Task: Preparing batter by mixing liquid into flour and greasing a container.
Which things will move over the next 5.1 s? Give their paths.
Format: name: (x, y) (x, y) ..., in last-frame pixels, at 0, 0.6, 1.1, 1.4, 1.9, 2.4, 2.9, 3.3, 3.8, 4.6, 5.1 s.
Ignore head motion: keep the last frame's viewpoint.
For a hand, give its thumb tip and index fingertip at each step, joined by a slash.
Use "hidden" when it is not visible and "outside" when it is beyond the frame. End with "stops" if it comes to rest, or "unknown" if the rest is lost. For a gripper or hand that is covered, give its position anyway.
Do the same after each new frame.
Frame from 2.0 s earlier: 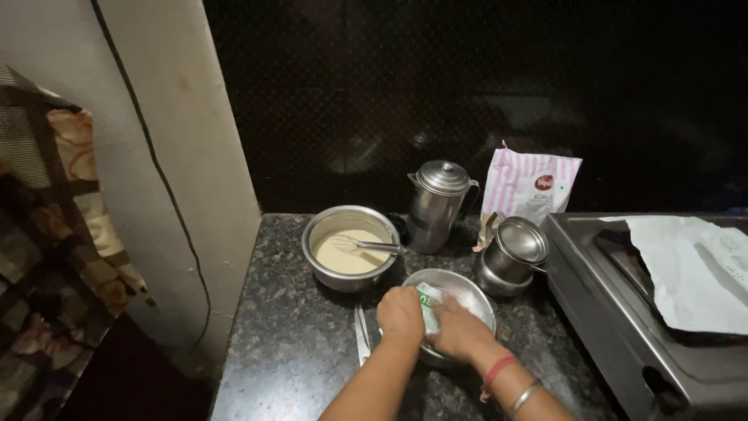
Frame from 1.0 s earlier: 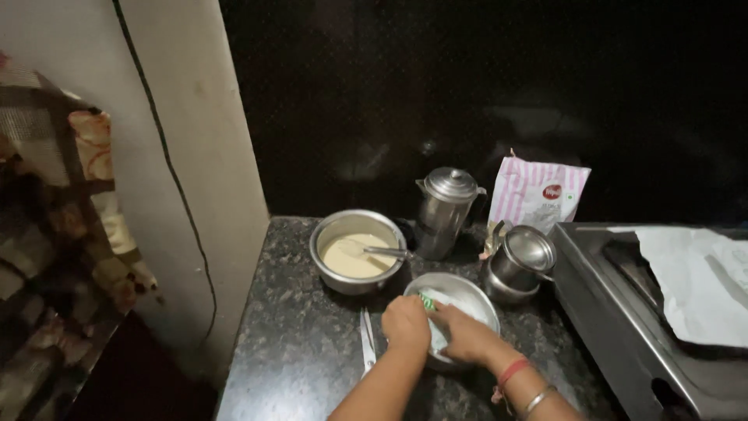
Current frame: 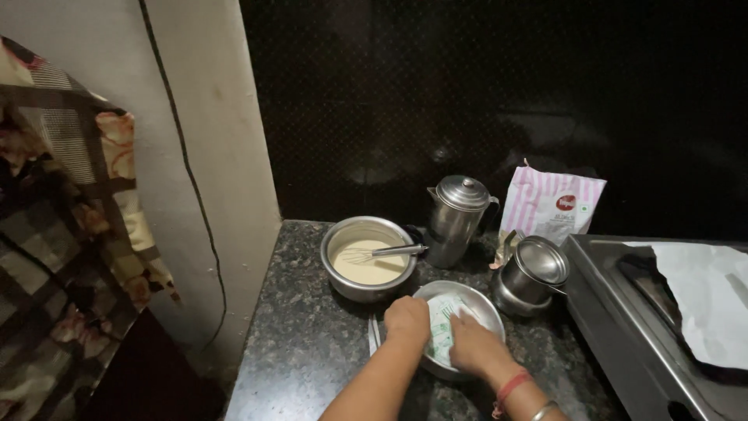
round parchment paper with green print: (448, 325) (439, 318) (454, 325) (450, 323) (449, 329) (450, 332) (466, 319) (444, 321) (456, 340) (466, 316) (467, 316)
left hand: (416, 316)/(415, 314) (416, 315)/(414, 316) (424, 326)/(420, 314) (422, 334)/(420, 320) (420, 330)/(420, 315) (422, 332)/(422, 317) (426, 342)/(422, 319) (424, 334)/(419, 313) (429, 320)/(433, 295) (428, 308)/(425, 294) (429, 314)/(415, 301)
right hand: (454, 350)/(451, 318) (435, 340)/(445, 303) (457, 369)/(438, 324) (441, 358)/(458, 320) (448, 347)/(451, 312) (464, 317)/(459, 308) (436, 332)/(432, 306) (444, 331)/(456, 309) (464, 311)/(465, 295) (455, 347)/(457, 343) (459, 367)/(461, 345)

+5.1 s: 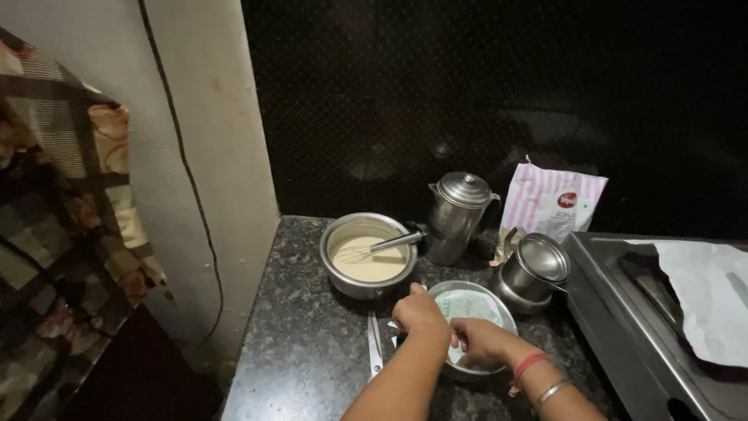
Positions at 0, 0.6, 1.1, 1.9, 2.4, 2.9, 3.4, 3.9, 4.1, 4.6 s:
round parchment paper with green print: (467, 313) (459, 329) (460, 327) (463, 336) (459, 337) (459, 340) (456, 335) (441, 318) stops
round metal cake tin: (469, 330) (463, 329) (466, 336) (469, 337) (471, 336) (468, 339) (468, 336) (453, 317) stops
steel wire whisk: (380, 247) (380, 247) (380, 247) (380, 247) (380, 247) (380, 247) (380, 247) (380, 247) (380, 247) (362, 230)
left hand: (430, 311)/(415, 297) (421, 319)/(412, 308) (448, 337)/(406, 305) (433, 319)/(435, 319) (431, 318)/(425, 315) (432, 330)/(428, 325) (431, 348)/(424, 335) (438, 274)/(420, 263) (390, 215)/(385, 216) (325, 233)/(308, 236)
right hand: (459, 364)/(461, 342) (481, 340)/(472, 331) (480, 314)/(475, 298) (474, 348)/(472, 337) (462, 377)/(457, 318) (473, 378)/(458, 321) (467, 373)/(450, 318) (439, 287)/(440, 266) (421, 252)/(428, 244) (392, 239)/(400, 214)

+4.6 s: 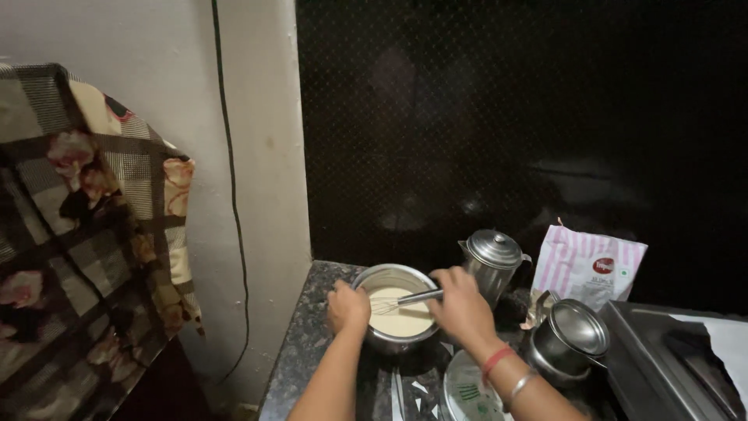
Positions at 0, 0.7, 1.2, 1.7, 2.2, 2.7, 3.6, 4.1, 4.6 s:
steel pot of batter: (396, 305) (390, 299) (394, 304) (393, 307) (391, 308) (391, 307) (392, 316) (395, 319) (393, 326)
steel wire whisk: (407, 301) (410, 304) (392, 298) (410, 264) (415, 300) (387, 304) (407, 298) (400, 309) (411, 319)
left hand: (360, 288)/(343, 290) (366, 256)/(362, 255) (369, 257)/(367, 256) (362, 262)/(359, 260) (362, 260)/(358, 262) (361, 261)/(360, 263) (350, 282)/(349, 285) stops
right hand: (428, 303)/(437, 277) (431, 318)/(425, 309) (397, 311)/(392, 308) (427, 285)/(425, 272) (432, 319)/(421, 301) (398, 316)/(389, 308) (424, 314)/(415, 301) (417, 309)/(420, 302) (443, 308)/(449, 296)

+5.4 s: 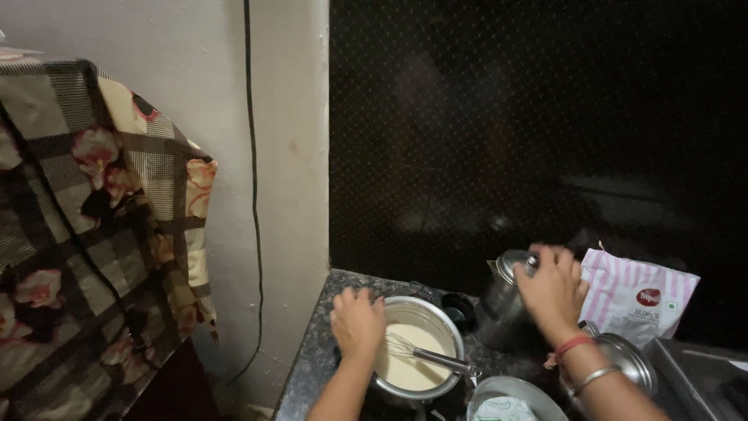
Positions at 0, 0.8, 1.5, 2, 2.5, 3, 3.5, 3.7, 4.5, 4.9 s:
lidded steel jug with spout: (510, 299) (517, 298) (520, 301) (510, 307) (509, 306) (513, 305) (510, 302) (512, 303) (499, 298) (524, 311)
black measuring cup: (457, 310) (458, 300) (448, 287) (447, 286) (448, 286) (449, 289) (445, 290) (447, 290) (442, 279) (443, 287)
left hand: (379, 299)/(364, 295) (456, 306)/(447, 292) (435, 291)/(436, 289) (437, 298)/(436, 301) (435, 301)/(436, 305) (435, 300)/(435, 303) (433, 296)/(433, 299) (431, 297)/(433, 299) (428, 294)/(427, 291) (424, 300)/(425, 299)
right hand: (517, 268)/(535, 249) (551, 260)/(544, 282) (535, 258)/(546, 293) (504, 262)/(537, 289) (493, 264)/(533, 288) (478, 265)/(523, 285) (470, 267)/(517, 278) (472, 269)/(519, 278) (525, 262)/(540, 292) (527, 249)/(541, 245)

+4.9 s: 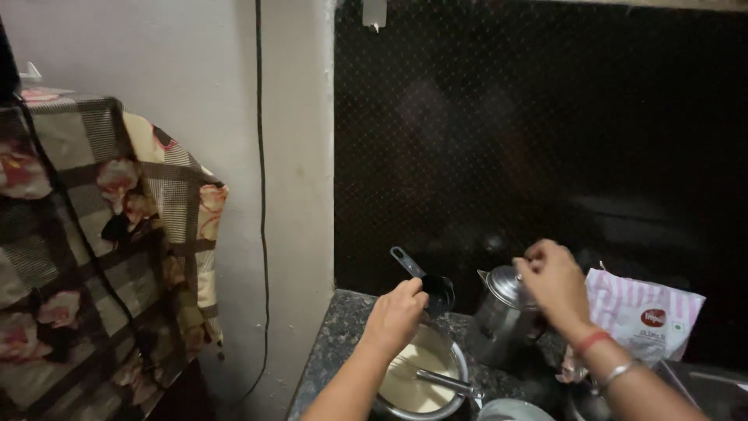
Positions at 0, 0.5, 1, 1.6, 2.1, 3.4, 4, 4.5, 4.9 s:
steel wire whisk: (432, 378) (432, 378) (432, 378) (432, 378) (430, 376) (431, 349) (452, 352) (449, 353) (444, 362)
black measuring cup: (435, 294) (442, 300) (428, 315) (410, 314) (407, 315) (406, 316) (413, 310) (406, 317) (403, 330)
left hand: (418, 308)/(418, 306) (426, 320)/(425, 315) (408, 283)/(409, 302) (397, 287)/(392, 305) (398, 289)/(388, 311) (393, 296)/(393, 309) (388, 296)/(391, 309) (378, 303)/(383, 312) (390, 328)/(377, 346)
right hand: (517, 259)/(531, 255) (458, 284)/(436, 298) (445, 299)/(427, 303) (427, 375)/(432, 358) (444, 394)/(440, 377) (443, 340)/(438, 343) (471, 331)/(467, 341) (456, 337)/(461, 348) (443, 354)/(444, 364)

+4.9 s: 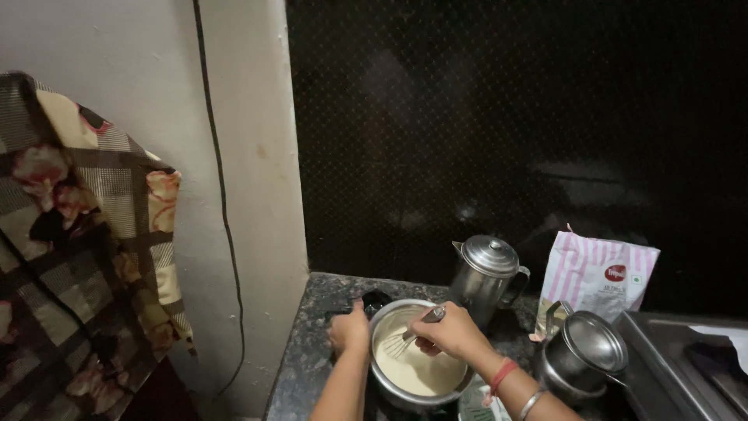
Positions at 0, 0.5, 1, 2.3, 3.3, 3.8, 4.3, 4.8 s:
steel pot of batter: (421, 354) (415, 359) (410, 355) (397, 357) stops
steel wire whisk: (415, 331) (411, 325) (406, 320) (447, 326) (452, 329) (445, 341) (436, 356) (426, 354)
left hand: (362, 304)/(349, 323) (379, 304)/(371, 321) (375, 303)/(369, 320) (378, 307)/(371, 322) stops
right hand: (413, 324)/(415, 333) (404, 324)/(407, 334) (401, 317)/(404, 326) (439, 326)/(449, 332) (444, 333)/(449, 338) (435, 342)/(441, 347) (420, 353)/(429, 360) (417, 349)/(415, 361)

